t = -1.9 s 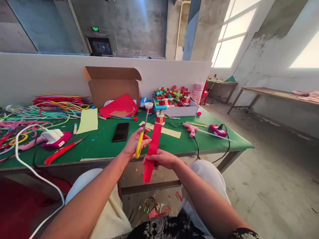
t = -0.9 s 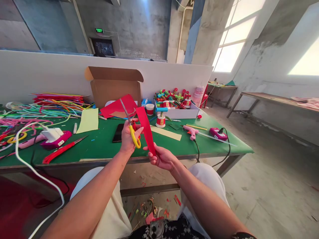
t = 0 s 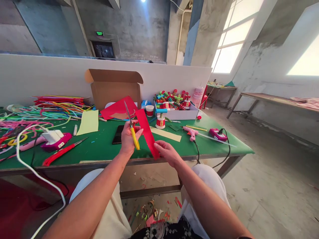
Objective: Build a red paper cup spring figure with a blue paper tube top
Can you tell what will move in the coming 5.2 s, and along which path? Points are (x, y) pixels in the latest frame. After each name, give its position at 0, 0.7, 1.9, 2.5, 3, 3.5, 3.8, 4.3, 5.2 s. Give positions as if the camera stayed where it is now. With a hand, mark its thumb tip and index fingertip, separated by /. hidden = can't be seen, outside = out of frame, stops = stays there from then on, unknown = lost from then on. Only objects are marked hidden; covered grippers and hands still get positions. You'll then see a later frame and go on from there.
scissors with yellow and red handles: (132, 127) (144, 132) (143, 144) (145, 150) stops
long red paper strip: (148, 133) (164, 155) (167, 156) (167, 159) (164, 162) (165, 164) (162, 168) (165, 169) (164, 169)
left hand: (145, 128)/(137, 123) (155, 136)/(149, 129) (145, 146)/(144, 140) (144, 144)/(146, 136) (147, 150)/(149, 150) (150, 148)/(148, 151) (152, 149)/(149, 151) (152, 148)/(149, 148) (152, 147)/(150, 144)
right hand: (153, 143)/(152, 145) (157, 142)/(158, 145) (165, 133)/(165, 138) (158, 143)/(159, 147) (151, 151)/(153, 155) (150, 150)/(147, 152) (147, 152)/(148, 155) stops

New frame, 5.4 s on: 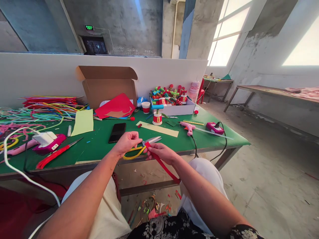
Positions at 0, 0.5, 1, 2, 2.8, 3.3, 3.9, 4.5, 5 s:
scissors with yellow and red handles: (141, 146) (141, 146) (141, 146) (142, 145) (145, 145) (144, 145) (145, 145) (135, 132) (134, 135)
long red paper strip: (162, 165) (161, 154) (154, 147) (170, 145) (177, 144) (174, 145) (172, 147) (170, 149) (138, 147)
left hand: (146, 140)/(137, 143) (150, 138)/(145, 141) (150, 139)/(146, 140) (136, 148)/(137, 145) (142, 151)/(143, 150) (143, 151)/(143, 149) (144, 152)/(145, 149) (144, 139)/(139, 135) (143, 144)/(142, 136)
right hand: (146, 147)/(145, 152) (148, 142)/(148, 144) (149, 142)/(149, 145) (159, 133)/(160, 135) (165, 132)/(165, 133) (163, 134)/(163, 136) (159, 136)/(160, 138) (164, 128)/(166, 130) (153, 130)/(154, 131)

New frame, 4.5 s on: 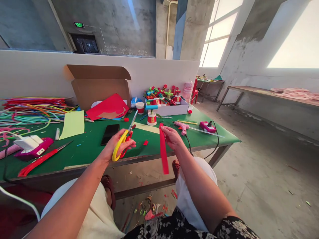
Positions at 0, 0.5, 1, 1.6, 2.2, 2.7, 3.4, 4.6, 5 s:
scissors with yellow and red handles: (128, 133) (127, 136) (77, 122) (127, 142) stops
long red paper strip: (163, 149) (132, 148) (79, 140) (79, 136) stops
small red paper piece: (146, 143) (146, 143) (146, 143) (152, 135) (143, 144) (142, 139) (141, 137) (144, 142) (143, 140)
left hand: (137, 140)/(133, 135) (137, 144)/(136, 137) (87, 125)/(83, 120) (127, 146)/(125, 142) (146, 145)/(142, 146) (145, 139)/(140, 142) (144, 137)/(140, 141) (148, 140)/(142, 143) (146, 137)/(142, 140)
right hand: (158, 128)/(160, 130) (147, 130)/(148, 131) (150, 137)/(145, 136) (150, 135)/(151, 136) (142, 145)/(145, 140) (140, 143)/(142, 142) (150, 130)/(149, 137) (145, 139)/(148, 142) (144, 137)/(146, 140)

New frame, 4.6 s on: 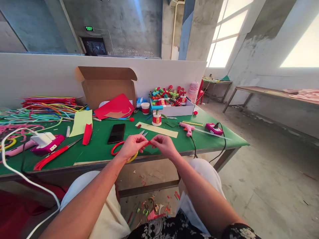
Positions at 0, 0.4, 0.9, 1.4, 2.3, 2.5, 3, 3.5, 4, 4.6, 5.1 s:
scissors with yellow and red handles: (132, 144) (132, 144) (135, 143) (132, 141) (154, 152) (153, 152) (153, 152) (153, 153) stops
small red paper piece: (149, 142) (149, 140) (159, 136) (160, 135) (163, 133) stops
left hand: (153, 140)/(147, 143) (151, 137)/(147, 140) (129, 151)/(128, 144) (138, 151)/(136, 139) (149, 160)/(153, 148) (149, 160)/(153, 147) (149, 160)/(153, 148) (148, 162)/(153, 149) (146, 164)/(153, 152) (147, 163)/(152, 154) (147, 164)/(152, 157)
right hand: (150, 139)/(153, 142) (150, 137)/(151, 140) (157, 137)/(161, 139) (160, 135)/(162, 137) (163, 134)/(162, 135) (163, 133)/(161, 134) (163, 133)/(161, 134) (164, 134)/(162, 135) stops

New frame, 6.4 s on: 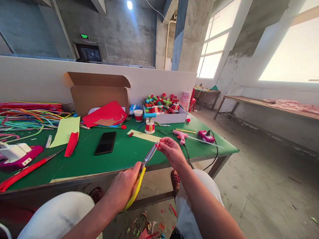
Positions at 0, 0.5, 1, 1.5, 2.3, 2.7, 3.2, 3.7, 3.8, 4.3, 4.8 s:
scissors with yellow and red handles: (143, 168) (142, 167) (133, 151) (123, 148) (132, 151) (140, 162) stops
small red paper piece: (157, 145) (158, 144) (143, 162) (139, 153) (150, 143) (154, 140) stops
left hand: (137, 178)/(142, 173) (140, 175)/(143, 170) (143, 162)/(140, 151) (140, 152)/(133, 144) (136, 157)/(136, 151) (135, 173)/(140, 160) (138, 172)/(142, 162) (137, 173)/(143, 162) (137, 173)/(142, 162) stops
right hand: (159, 142)/(161, 141) (159, 142)/(161, 141) (142, 161)/(145, 153) (145, 146)/(140, 153) (150, 143)/(151, 145) (154, 140)/(155, 141) stops

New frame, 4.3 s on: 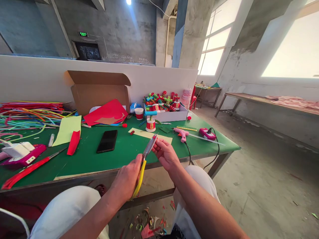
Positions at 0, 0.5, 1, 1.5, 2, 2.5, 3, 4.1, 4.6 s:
scissors with yellow and red handles: (144, 161) (143, 162) (143, 163) (142, 164) (142, 165) (142, 165) (128, 148) (129, 144) (138, 162)
small red paper piece: (155, 137) (156, 138) (156, 140) (157, 140) (157, 141) (158, 141) (153, 145) (140, 155) (158, 139)
left hand: (139, 170)/(144, 160) (137, 171)/(143, 161) (136, 171)/(142, 163) (135, 172)/(141, 167) (136, 174)/(141, 170) (136, 174)/(141, 170) (142, 155)/(136, 148) (142, 153)/(137, 144) (145, 164)/(148, 159)
right hand: (155, 139)/(156, 140) (156, 138)/(156, 140) (157, 138)/(158, 140) (158, 138)/(159, 140) (159, 138)/(160, 140) (160, 138)/(160, 139) (153, 143)/(153, 144) (140, 155)/(143, 155) (157, 139)/(159, 139)

